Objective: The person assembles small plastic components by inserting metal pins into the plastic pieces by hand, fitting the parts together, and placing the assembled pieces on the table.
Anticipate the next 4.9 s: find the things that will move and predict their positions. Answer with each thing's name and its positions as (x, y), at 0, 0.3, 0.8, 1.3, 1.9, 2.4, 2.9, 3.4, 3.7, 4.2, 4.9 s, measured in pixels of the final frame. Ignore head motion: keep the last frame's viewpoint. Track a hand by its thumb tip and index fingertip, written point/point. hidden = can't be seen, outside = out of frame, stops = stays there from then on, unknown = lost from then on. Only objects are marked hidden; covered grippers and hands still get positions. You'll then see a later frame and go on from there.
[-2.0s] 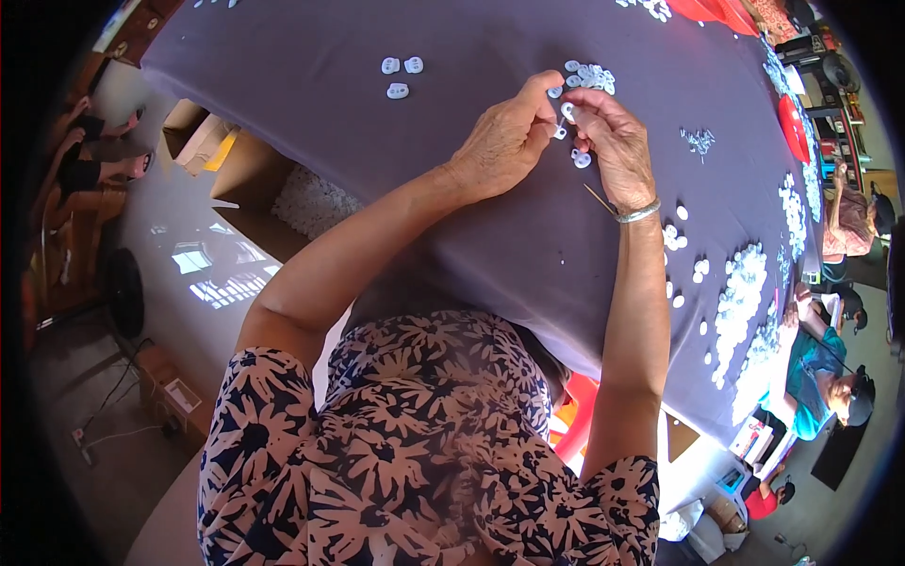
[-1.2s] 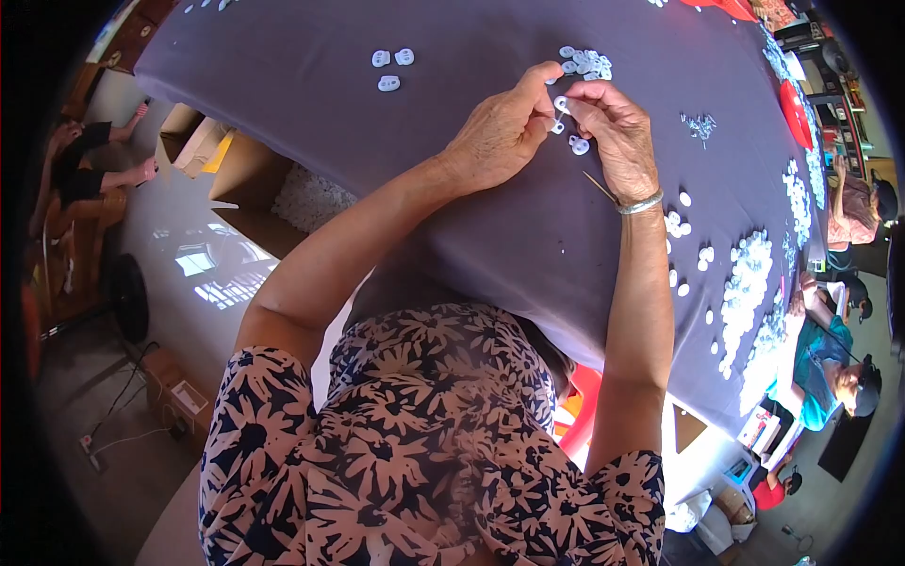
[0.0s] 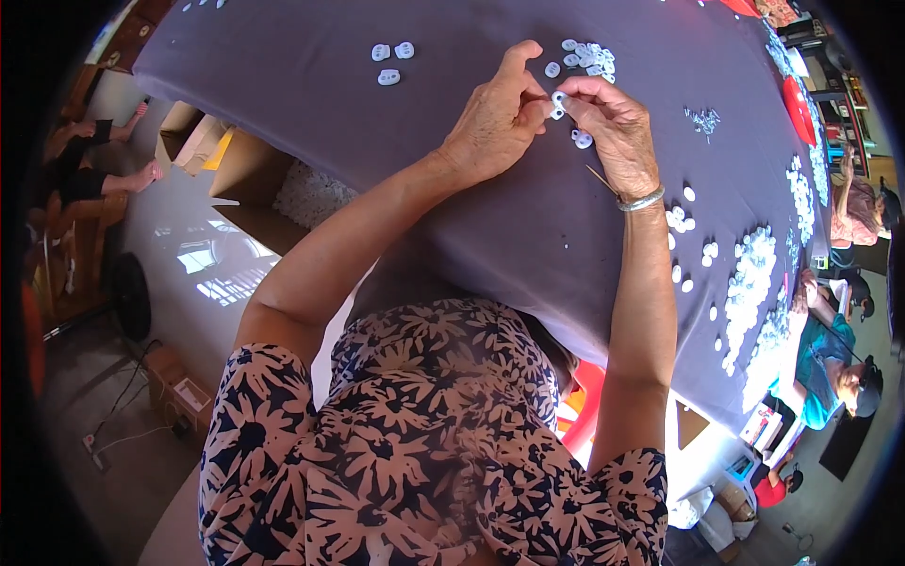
small white plastic insert: (557, 113) (557, 102) (559, 102) (553, 112) (527, 88) (503, 69) (462, 59) (424, 53) stops
white oval plastic shell: (560, 99) (560, 98) (560, 101) (556, 110) (529, 87) (505, 69) (463, 59) (424, 53) stops
small white plastic insert: (578, 134) (578, 134) (578, 134) (578, 134) (578, 134) (578, 134) (573, 145) (565, 137) (558, 118) (560, 123) (567, 117)
left hand: (548, 105)/(540, 56) (546, 101)/(534, 54) (549, 94)/(543, 55) (546, 105)/(543, 60) (540, 111)/(558, 75) (502, 61)/(506, 37) (480, 44)/(492, 28) (549, 127)/(565, 99) (539, 110)/(550, 83) (541, 111)/(543, 80) (536, 113)/(542, 92)
right hand: (568, 100)/(561, 91) (556, 112)/(554, 93) (554, 112)/(556, 86) (541, 119)/(560, 96) (530, 127)/(556, 128) (591, 88)/(606, 102) (577, 141)/(583, 127) (558, 138)/(568, 132) (559, 149)/(567, 144) (566, 121)/(563, 112) (556, 110)/(551, 110)

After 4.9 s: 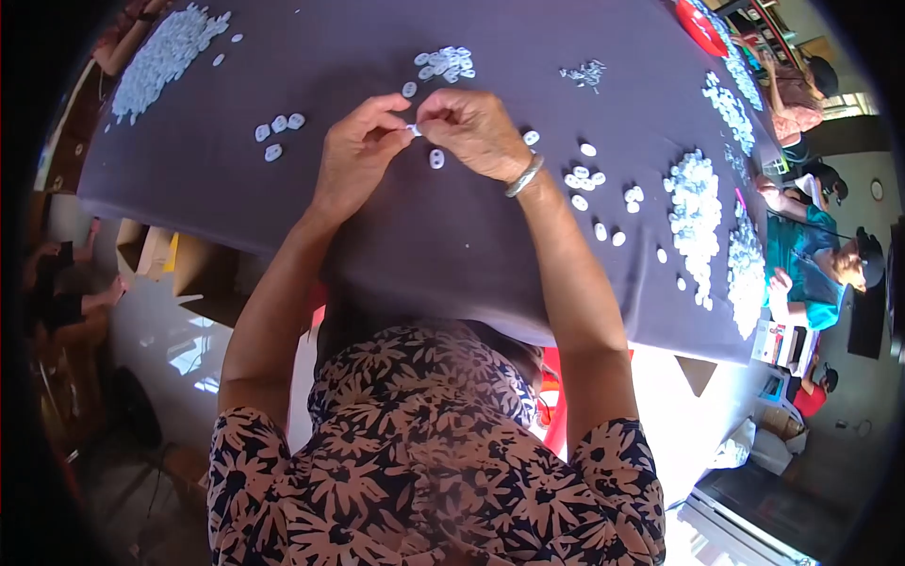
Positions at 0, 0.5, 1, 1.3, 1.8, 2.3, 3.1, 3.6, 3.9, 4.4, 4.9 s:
right hand: (428, 123)/(424, 125) (582, 83)/(585, 69) (549, 82)/(555, 64) (548, 87)/(549, 85) (476, 103)/(488, 99) (476, 88)/(470, 88) (480, 91)/(478, 82) (487, 91)/(480, 82) (489, 92)/(482, 83) (495, 93)/(490, 84) (497, 92)/(491, 83)

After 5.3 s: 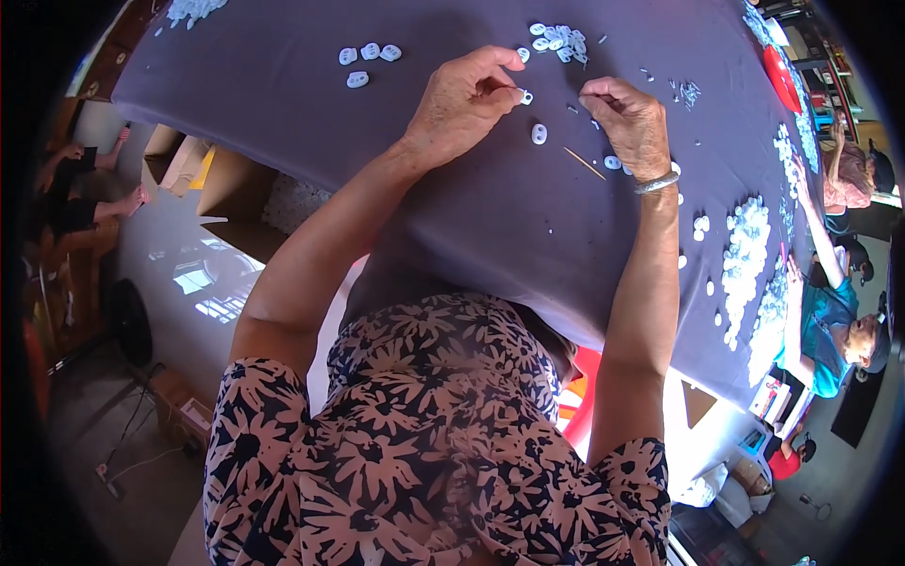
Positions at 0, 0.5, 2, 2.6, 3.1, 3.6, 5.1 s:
left hand: (521, 96)/(523, 73) (521, 97)/(524, 73) (528, 93)/(517, 45) (524, 92)/(514, 47) (520, 91)/(511, 48) (517, 84)/(513, 54) (499, 95)/(503, 87)
right hand: (589, 97)/(589, 89) (584, 106)/(579, 99) (538, 84)/(531, 88) (536, 83)/(532, 88) (534, 83)/(531, 87) (573, 80)/(576, 78) (628, 94)/(634, 91)

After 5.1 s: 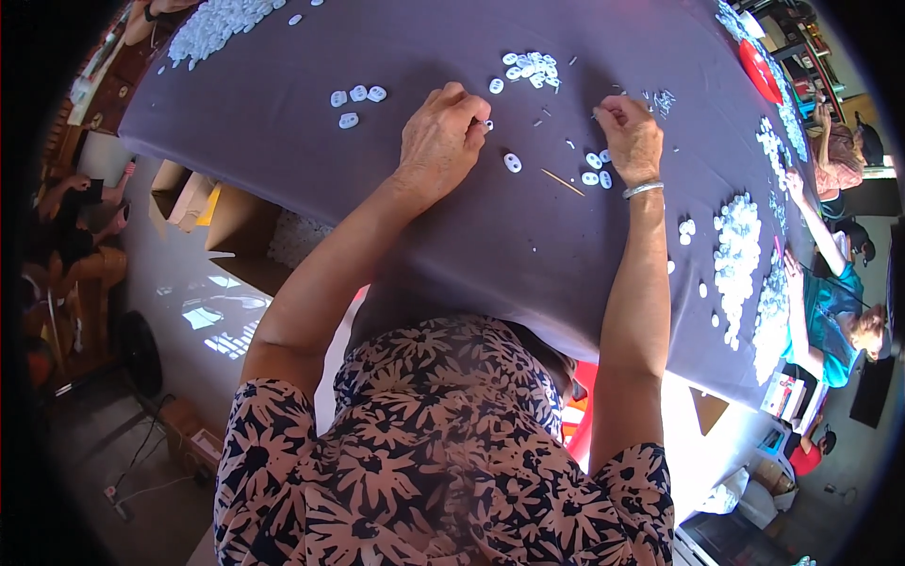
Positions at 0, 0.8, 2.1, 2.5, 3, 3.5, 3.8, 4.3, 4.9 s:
small white plastic insert: (489, 125) (487, 127) (505, 116) (505, 122) (505, 120) (503, 113) (501, 108) (498, 101) (505, 111)
left hand: (479, 126)/(482, 118) (477, 123)/(481, 121) (501, 122)/(501, 88) (501, 124)/(501, 88) (501, 119)/(503, 89) (503, 119)/(507, 94) (500, 112)/(510, 104) (487, 98)/(494, 89) (499, 116)/(502, 99)
right hand: (604, 111)/(609, 107) (604, 109)/(606, 102) (520, 117)/(512, 114) (517, 124)/(509, 121) (519, 121)/(513, 116) (512, 121)/(505, 112) (509, 117)/(512, 111) (514, 108)/(519, 101) (521, 112)/(517, 111)

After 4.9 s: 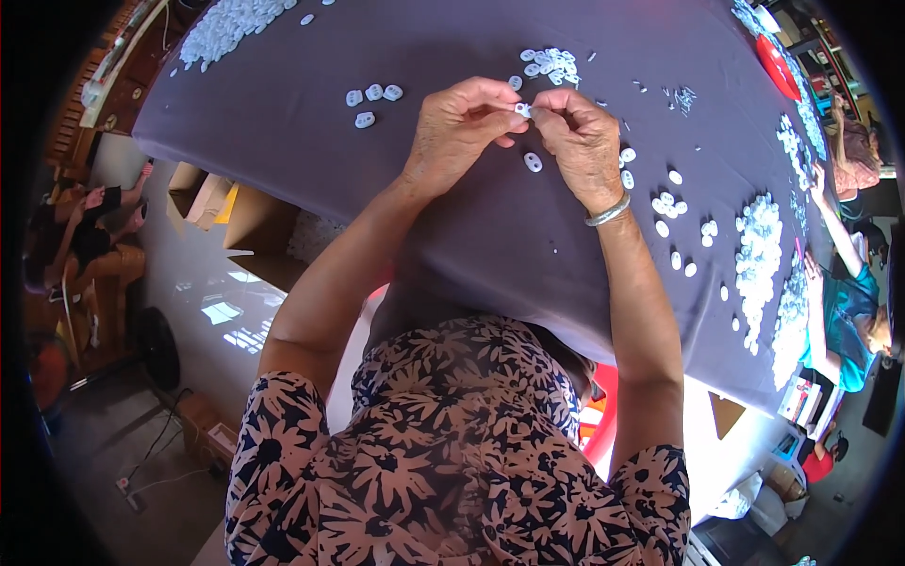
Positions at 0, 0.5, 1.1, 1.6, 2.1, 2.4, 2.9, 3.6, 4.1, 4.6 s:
small white plastic insert: (523, 109) (512, 114) (528, 121) (539, 123) (536, 120) (536, 124) (537, 125) (533, 130) (533, 126) (512, 102)
small metal pin: hidden (511, 109) (524, 115) (536, 117) hidden hidden hidden hidden hidden hidden
left hand: (517, 114)/(519, 97) (505, 116)/(511, 102) (524, 121)/(528, 109) (532, 119)/(535, 111) (530, 123)/(536, 97) (531, 125)/(530, 88) (531, 128)/(528, 89) (529, 131)/(520, 88) (531, 127)/(523, 83) (506, 103)/(496, 66)
right hand: (539, 109)/(535, 109) (528, 117)/(522, 114) (629, 123)/(636, 120) (620, 105)/(619, 102) (553, 105)/(544, 102) (547, 108)/(538, 106) (543, 109)/(539, 110) (533, 114)/(533, 113) (551, 100)/(539, 105) (551, 153)/(554, 144)

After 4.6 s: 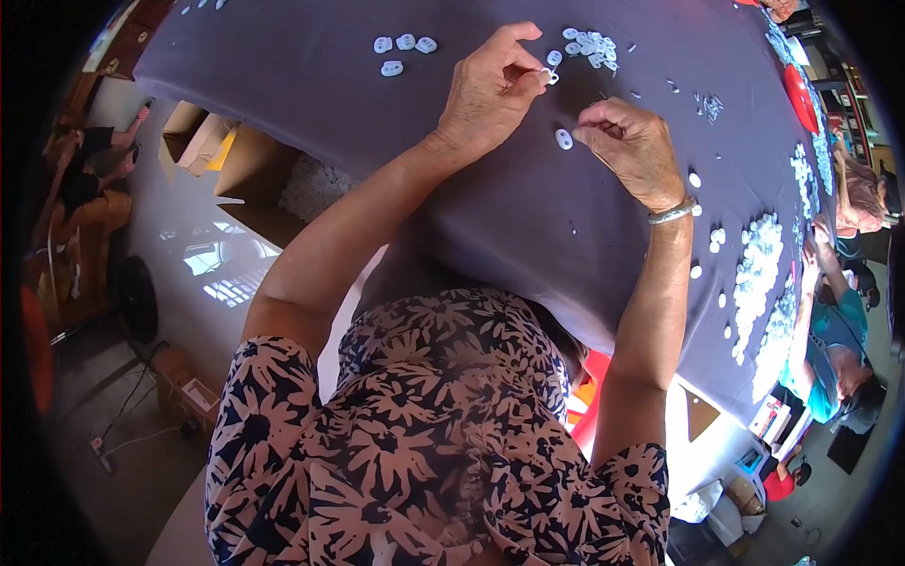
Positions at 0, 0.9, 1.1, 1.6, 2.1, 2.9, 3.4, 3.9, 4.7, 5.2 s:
small white plastic insert: (550, 76) (549, 76) (550, 76) (549, 75) (573, 109) (570, 116) (570, 117) (571, 116) (574, 104) (574, 107)
white oval plastic shell: (563, 139) (561, 131) (564, 134) (568, 125) (595, 94) (584, 99) (583, 100) (571, 104) stops
left hand: (544, 76)/(539, 38) (542, 75)/(539, 40) (541, 74)/(538, 40) (543, 76)/(539, 41) (569, 107)/(568, 70) (562, 113)/(570, 71) (562, 115)/(569, 75) (565, 112)/(567, 69) (566, 103)/(573, 76) (571, 100)/(574, 81)
right hand: (580, 134)/(584, 126) (577, 132)/(571, 122) (587, 135)/(569, 127) (574, 130)/(566, 114) (604, 97)/(596, 85) (593, 100)/(585, 88) (593, 104)/(583, 89) (582, 106)/(574, 95) (566, 114)/(573, 96) (565, 114)/(572, 96)

